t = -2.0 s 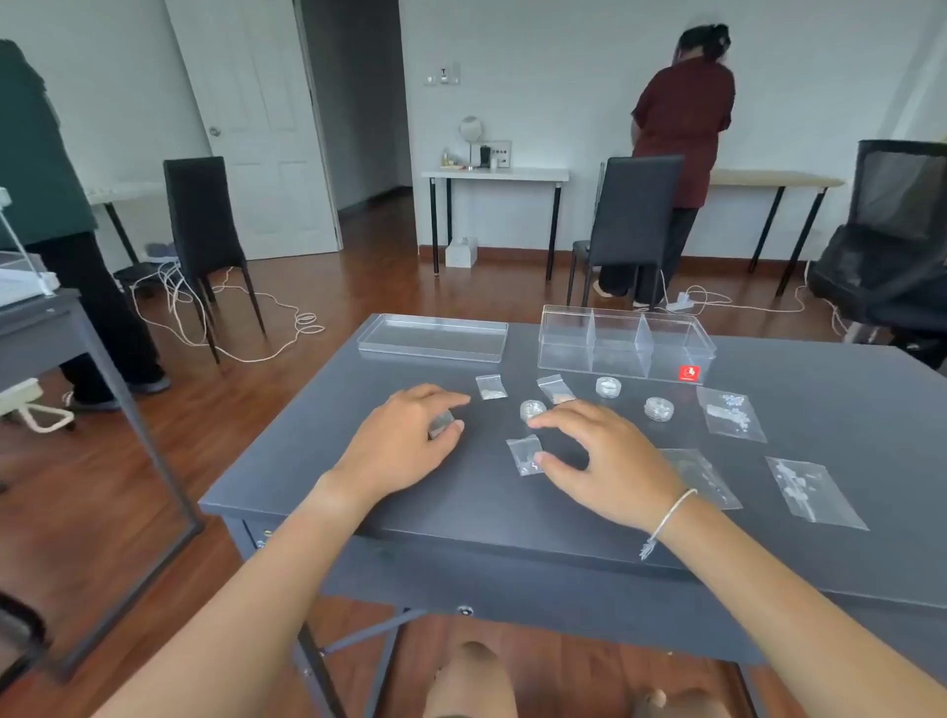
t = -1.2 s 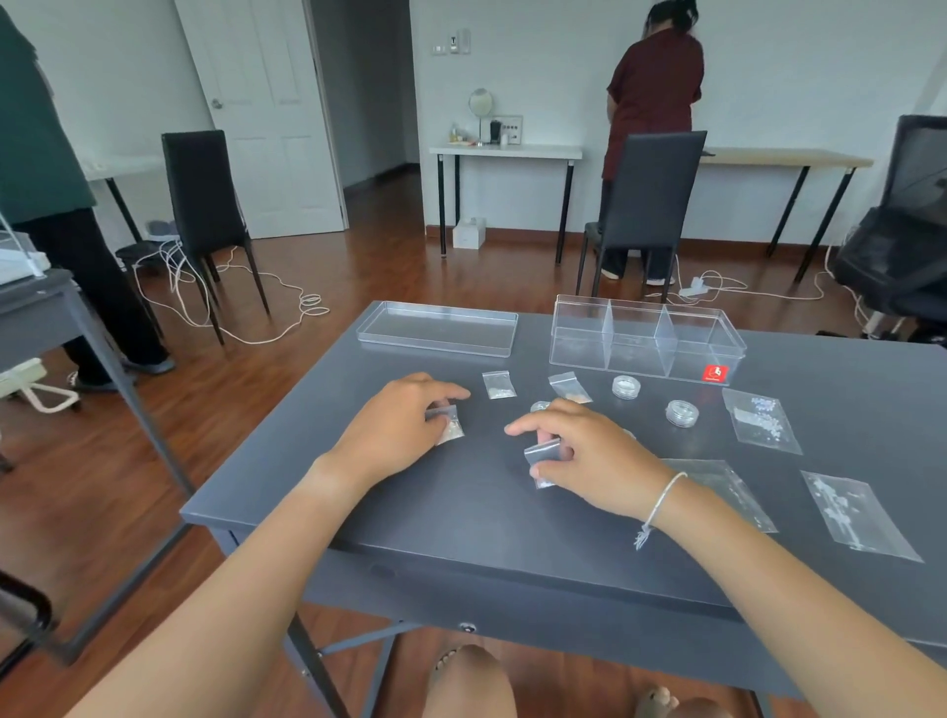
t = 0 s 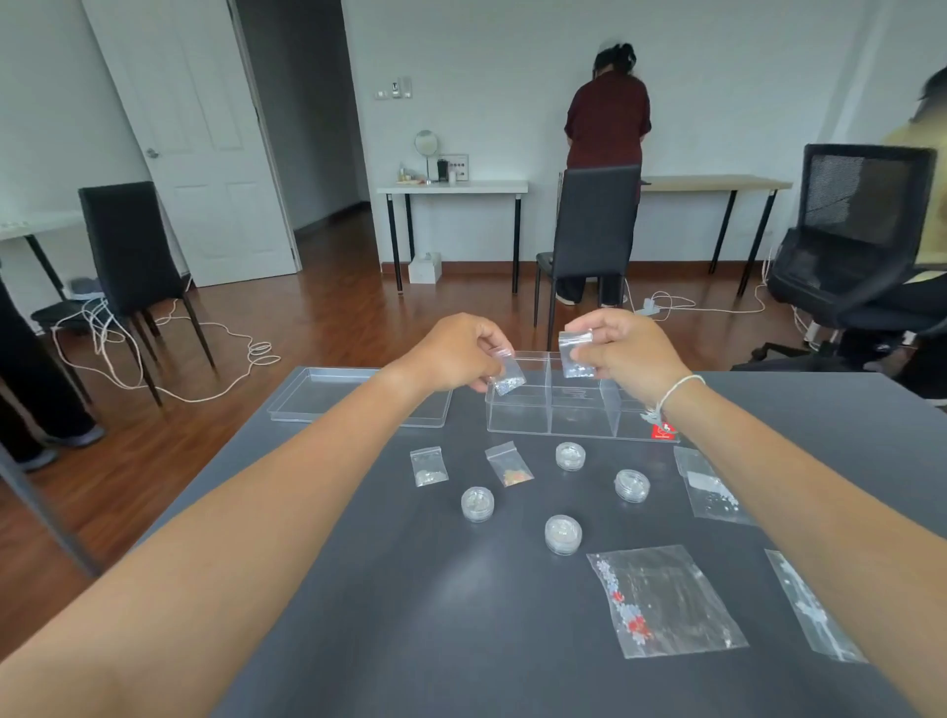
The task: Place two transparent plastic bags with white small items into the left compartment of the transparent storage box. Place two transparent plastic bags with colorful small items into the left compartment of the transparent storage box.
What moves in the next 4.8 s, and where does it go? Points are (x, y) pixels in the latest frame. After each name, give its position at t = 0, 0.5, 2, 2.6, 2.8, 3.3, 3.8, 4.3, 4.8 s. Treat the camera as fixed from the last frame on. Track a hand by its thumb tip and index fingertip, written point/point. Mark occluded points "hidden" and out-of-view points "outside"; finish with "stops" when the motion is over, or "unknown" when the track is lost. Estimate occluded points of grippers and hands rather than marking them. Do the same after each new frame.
small clear bag of white items: (507, 375) (513, 383) (503, 414) (503, 414) (503, 414) hidden hidden hidden hidden
small clear bag of shiny items: (577, 355) (559, 351) (519, 372) (513, 413) (513, 413) (513, 413) (513, 413) (513, 413) hidden
small clear bag of white items: (429, 466) (429, 466) (429, 466) (430, 467) (426, 467) (435, 456) (474, 396) (517, 371) (515, 410)
small clear bag of colorful items: (509, 463) (509, 463) (509, 463) (509, 463) (509, 463) (510, 467) (541, 424) (579, 380) (568, 387)
left hand: (496, 368)/(509, 361) (514, 378)/(521, 364) (432, 409)/(447, 410) (426, 460)/(431, 462) (424, 454)/(429, 455) (435, 439)/(439, 432) (458, 380)/(465, 375) (509, 349)/(521, 349) (507, 374)/(519, 377)
right hand: (572, 348)/(563, 329) (563, 343)/(561, 327) (527, 349)/(517, 351) (533, 364)/(519, 380) (517, 384)/(509, 393) (504, 461)/(487, 437) (544, 394)/(539, 401) (598, 358)/(588, 359) (585, 365)/(575, 368)

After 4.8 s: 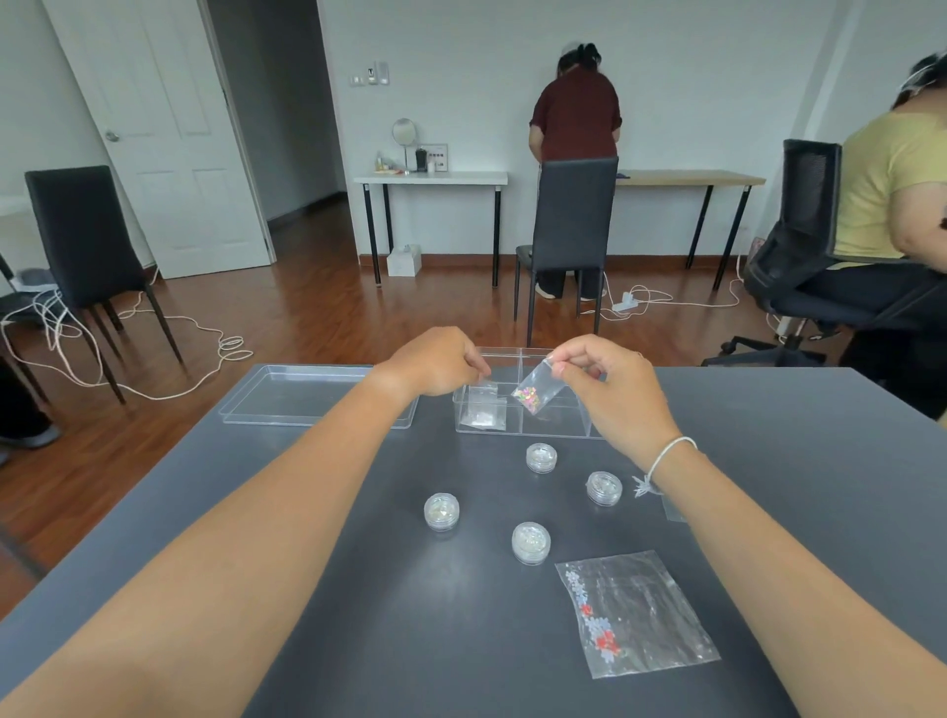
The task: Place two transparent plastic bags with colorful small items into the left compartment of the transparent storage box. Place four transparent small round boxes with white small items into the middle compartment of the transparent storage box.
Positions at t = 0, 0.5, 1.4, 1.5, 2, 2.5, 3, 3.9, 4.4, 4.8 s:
small clear bag of colorful items: (539, 386) (502, 365) (485, 411) stops
small round clear box of white items: (441, 511) (441, 511) (441, 510) (442, 509) (447, 502) (480, 422) (539, 365) (534, 391) stops
small round clear box of white items: (540, 457) (540, 457) (540, 457) (540, 457) (541, 459) (568, 427) (618, 382) (615, 389) (603, 385) (567, 373)
left hand: (477, 372)/(490, 375) (437, 417)/(454, 409) (452, 529)/(468, 496) (452, 529)/(469, 499) (458, 519)/(473, 493) (495, 437)/(507, 415) (553, 370)/(553, 362) (546, 388)/(544, 380) (546, 412)/(559, 406) (542, 515)/(560, 497)
right hand: (556, 363)/(545, 366) (519, 341)/(500, 343) (525, 379)/(506, 382) (535, 406)/(520, 404) (537, 462)/(530, 453) (561, 435)/(560, 426) (611, 386)/(615, 377) (609, 394)/(611, 385) (596, 387)/(597, 381) (562, 376)/(568, 376)

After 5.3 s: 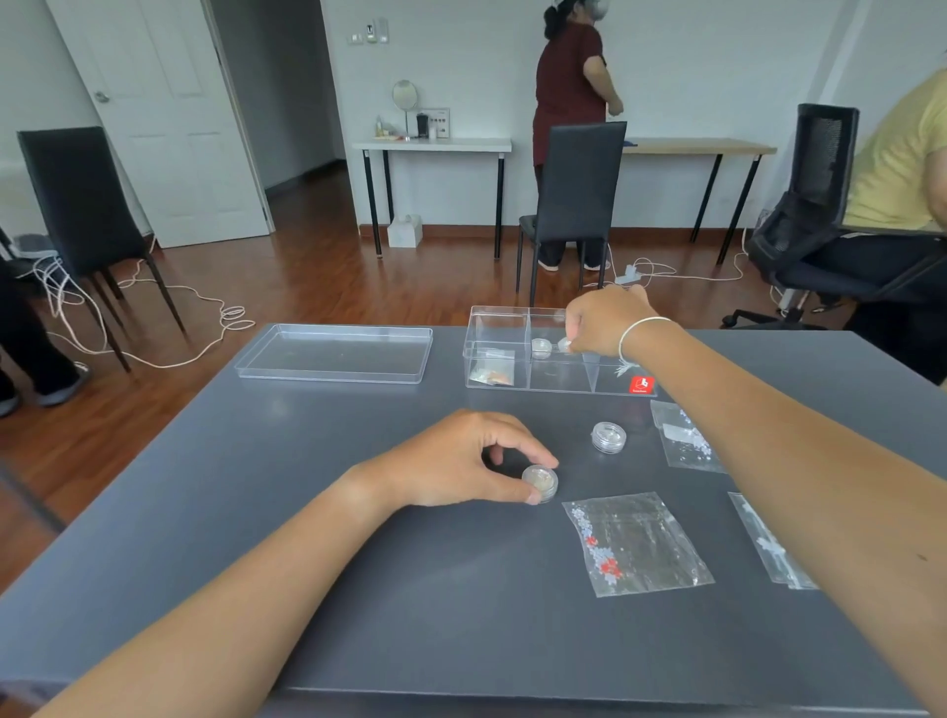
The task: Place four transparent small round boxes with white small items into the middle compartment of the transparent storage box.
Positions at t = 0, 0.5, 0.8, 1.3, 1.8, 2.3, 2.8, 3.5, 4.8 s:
small round clear box of white items: (540, 483) (539, 480) (537, 478) (531, 462) (538, 387) (549, 337) (544, 355) (544, 368) (543, 370)
small round clear box of white items: (608, 437) (608, 437) (608, 437) (608, 437) (612, 427) (620, 399) (621, 398) (623, 398) (581, 337)
left hand: (543, 498)/(562, 470) (541, 496)/(561, 471) (539, 495)/(556, 472) (535, 474)/(552, 453) (548, 396)/(557, 381) (561, 339)/(561, 336) (560, 363)/(556, 354) (554, 361)/(554, 358) (597, 535)/(607, 490)
right hand: (570, 338)/(573, 340) (574, 345)/(575, 345) (584, 324)/(573, 339) (591, 454)/(586, 429) (598, 438)/(591, 419) (610, 407)/(605, 385) (611, 405)/(608, 384) (610, 406)/(612, 386) (572, 344)/(579, 336)

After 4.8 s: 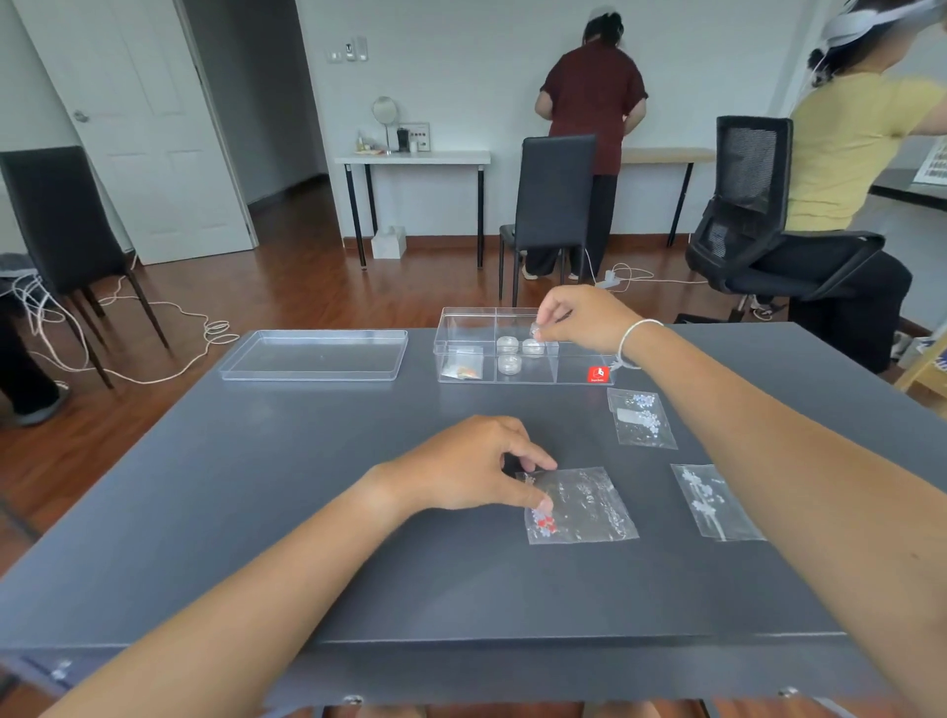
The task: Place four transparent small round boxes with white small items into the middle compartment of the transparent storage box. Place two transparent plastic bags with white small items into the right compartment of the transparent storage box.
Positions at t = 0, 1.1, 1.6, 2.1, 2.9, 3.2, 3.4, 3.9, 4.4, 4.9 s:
small round clear box of white items: (542, 332) (534, 360) stops
clear bag with red and white flowers: (579, 505) (523, 444) (517, 434) (537, 417) (596, 279) (605, 304) (600, 319) (604, 344) stops
clear bag with white label: (641, 417) (641, 417) (641, 417) (644, 418) (675, 392) (682, 376) (681, 375) (683, 377) (693, 349) (698, 345)
left hand: (551, 504)/(561, 466) (505, 443)/(508, 430) (499, 427)/(501, 419) (507, 400)/(518, 397) (566, 265)/(575, 268) (578, 285)/(588, 297) (573, 296)/(589, 311) (571, 316)/(577, 310) (604, 372)/(615, 379) (719, 490)/(702, 458)
right hand: (532, 338)/(539, 330) (523, 369)/(540, 358) (555, 324)/(561, 330) (633, 405)/(633, 392) (658, 365)/(668, 360) (666, 352)/(672, 347) (661, 350)/(671, 346) (663, 351)/(673, 346) (678, 324)/(688, 319) (681, 316)/(687, 309)

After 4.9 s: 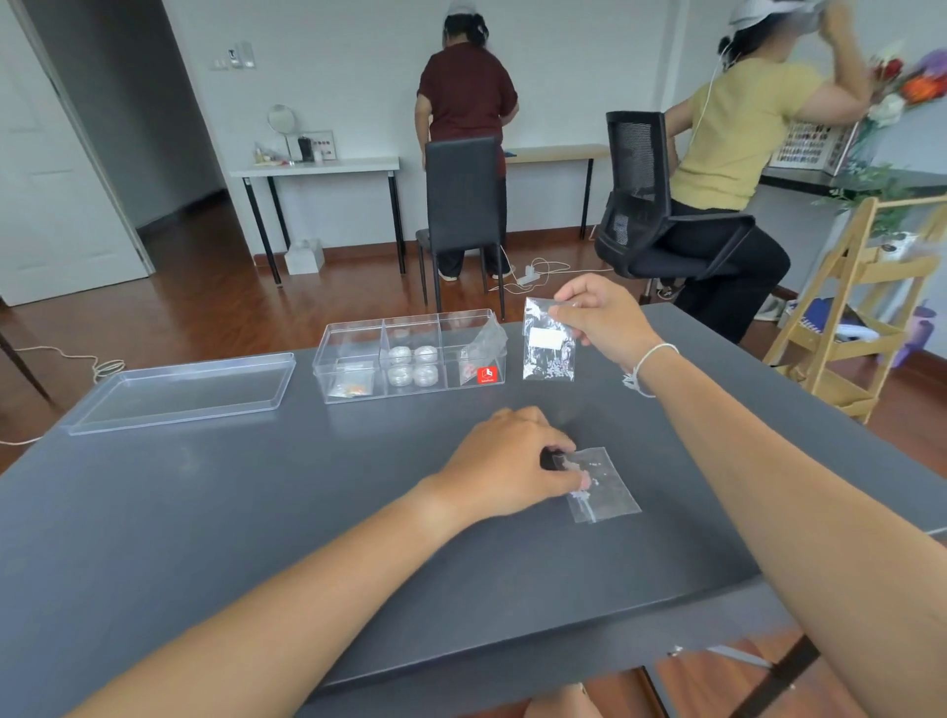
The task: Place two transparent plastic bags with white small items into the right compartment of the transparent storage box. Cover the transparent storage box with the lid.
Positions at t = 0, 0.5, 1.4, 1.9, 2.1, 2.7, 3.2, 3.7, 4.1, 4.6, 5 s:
clear bag with white label: (549, 339) (522, 337) (472, 339) (469, 350) stops
clear bag with white decorations: (599, 486) (523, 474) (416, 392) (428, 347) (438, 319) (470, 323) (467, 360) stops
left hand: (592, 474)/(581, 445) (522, 460)/(526, 445) (407, 365)/(412, 357) (414, 325)/(418, 315) (423, 298)/(428, 289) (442, 304)/(458, 299) (439, 318)/(451, 311) (272, 339)/(291, 327) (151, 418)/(170, 400) (133, 426)/(155, 401) (124, 423)/(146, 426)
right hand: (550, 310)/(556, 302) (523, 307)/(528, 299) (474, 303)/(464, 301) (495, 312)/(484, 298) (527, 345)/(519, 333) (532, 372)/(530, 363) (532, 373)/(529, 365) (512, 400)/(509, 402) (358, 457)/(356, 454) (226, 436)/(226, 410) (244, 416)/(225, 406)

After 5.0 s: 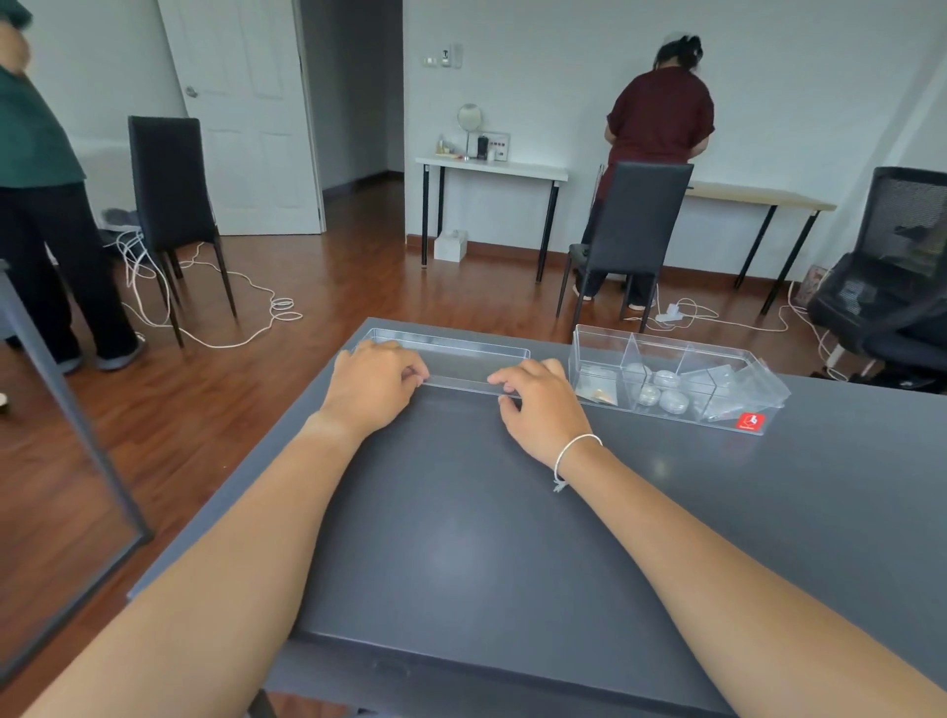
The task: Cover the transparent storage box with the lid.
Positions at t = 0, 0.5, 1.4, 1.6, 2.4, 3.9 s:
clear rectangular lid: (444, 361) (440, 327) (670, 316) (686, 329) (679, 342) (670, 354)
left hand: (412, 368)/(423, 375) (411, 318)/(428, 306) (549, 278)/(561, 255) (579, 280)/(584, 270) (604, 329)/(589, 304) (588, 343)/(590, 333)
right hand: (510, 392)/(489, 377) (530, 357)/(512, 337) (804, 305)/(832, 255) (812, 333)/(852, 295) (806, 328)/(774, 333) (778, 354)/(760, 352)

